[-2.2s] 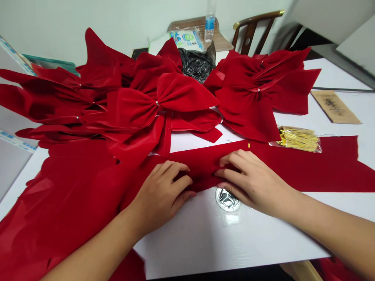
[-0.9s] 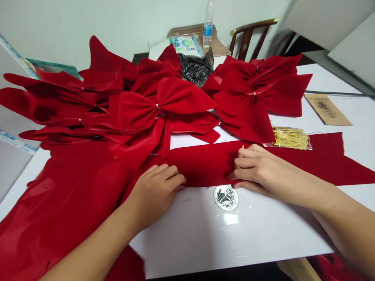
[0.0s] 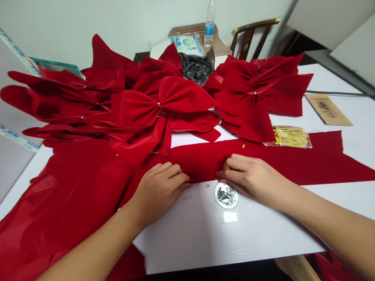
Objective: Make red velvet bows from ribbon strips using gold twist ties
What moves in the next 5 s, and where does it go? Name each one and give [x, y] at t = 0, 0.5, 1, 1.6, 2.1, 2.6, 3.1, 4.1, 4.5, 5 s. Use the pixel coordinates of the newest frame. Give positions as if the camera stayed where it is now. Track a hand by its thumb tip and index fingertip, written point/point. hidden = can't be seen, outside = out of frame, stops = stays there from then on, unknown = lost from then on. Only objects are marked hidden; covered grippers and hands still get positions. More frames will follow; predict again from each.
left hand: [189, 181]/[188, 181] [188, 180]/[186, 181] [189, 180]/[188, 181] [189, 182]/[188, 183] [187, 180]/[180, 184] [186, 178]/[187, 181] [186, 179]/[187, 180] [186, 178]/[184, 184] [187, 177]/[190, 175] [185, 178]/[185, 178]
right hand: [222, 178]/[219, 177] [223, 176]/[228, 180] [223, 175]/[226, 180] [225, 177]/[231, 182] [225, 176]/[240, 183] [224, 175]/[224, 178] [224, 173]/[224, 177] [225, 172]/[236, 180] [225, 171]/[224, 173] [224, 172]/[224, 175]

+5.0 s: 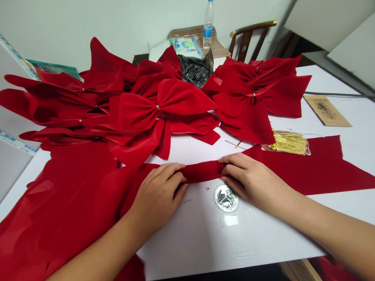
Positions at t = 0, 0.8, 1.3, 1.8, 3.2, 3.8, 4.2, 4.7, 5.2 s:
red velvet ribbon strip with notched ends: [203, 171] [205, 169] [206, 170] [206, 169] [205, 174] [203, 173] [206, 171] [210, 169] [212, 165]
left hand: [185, 182]/[185, 182] [186, 182]/[188, 181] [186, 182]/[190, 183] [185, 181]/[182, 184] [184, 180]/[182, 182] [181, 177]/[176, 185] [194, 183]/[192, 175] [201, 172]/[199, 176] [208, 169]/[205, 176]
right hand: [224, 175]/[224, 178] [225, 178]/[223, 178] [225, 175]/[230, 181] [227, 173]/[232, 178] [227, 172]/[236, 179] [226, 169]/[220, 168] [223, 169]/[219, 170] [223, 170]/[216, 167] [219, 167]/[220, 169]

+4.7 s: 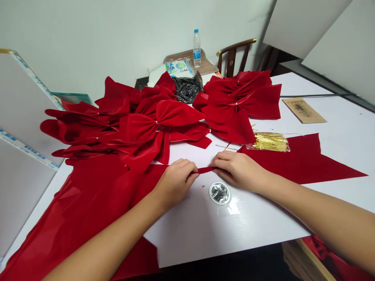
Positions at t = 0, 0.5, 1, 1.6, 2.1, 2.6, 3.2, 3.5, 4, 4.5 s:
red velvet ribbon strip with notched ends: [204, 169] [205, 166] [204, 153] [195, 157] [192, 158] [192, 159] [190, 150] [190, 151] stops
left hand: [197, 172]/[196, 176] [201, 169]/[199, 175] [202, 157]/[202, 158] [191, 164]/[192, 159] [188, 165]/[190, 160] [184, 163]/[189, 160] [183, 158]/[183, 154] [183, 157]/[182, 154] [182, 158]/[188, 159] [184, 155]/[186, 161]
right hand: [215, 169]/[210, 168] [212, 167]/[213, 169] [207, 153]/[207, 159] [199, 162]/[197, 160] [198, 164]/[197, 158] [198, 165]/[202, 161] [203, 155]/[198, 153] [201, 155]/[201, 156] [201, 154]/[198, 156] [199, 154]/[196, 158]

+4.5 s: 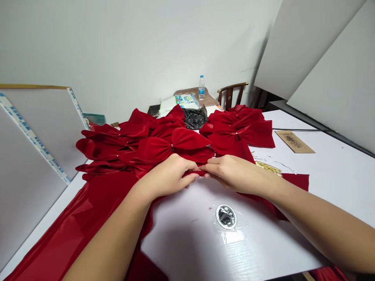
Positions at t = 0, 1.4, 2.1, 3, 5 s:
red velvet ribbon strip with notched ends: [200, 173] [282, 25] hidden hidden hidden
left hand: [198, 175]/[199, 180] [194, 156]/[185, 117] [189, 145]/[174, 137] [186, 146]/[186, 139] [204, 156]/[201, 153]
right hand: [210, 175]/[207, 178] [301, 7]/[276, 21] unknown

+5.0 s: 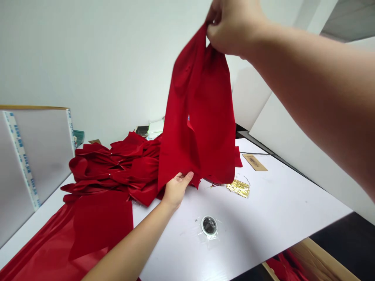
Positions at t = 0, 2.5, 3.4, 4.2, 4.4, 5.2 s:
red velvet ribbon strip with notched ends: [206, 41] hidden [194, 157] [182, 175] stops
red velvet bow with gold tie: [157, 169] [162, 166] [142, 150] [179, 163] [183, 162] [183, 164]
left hand: [193, 172]/[190, 170] [165, 167]/[165, 162] [141, 148]/[142, 139] [178, 166]/[177, 160] [181, 167]/[183, 161] [176, 171]/[185, 167]

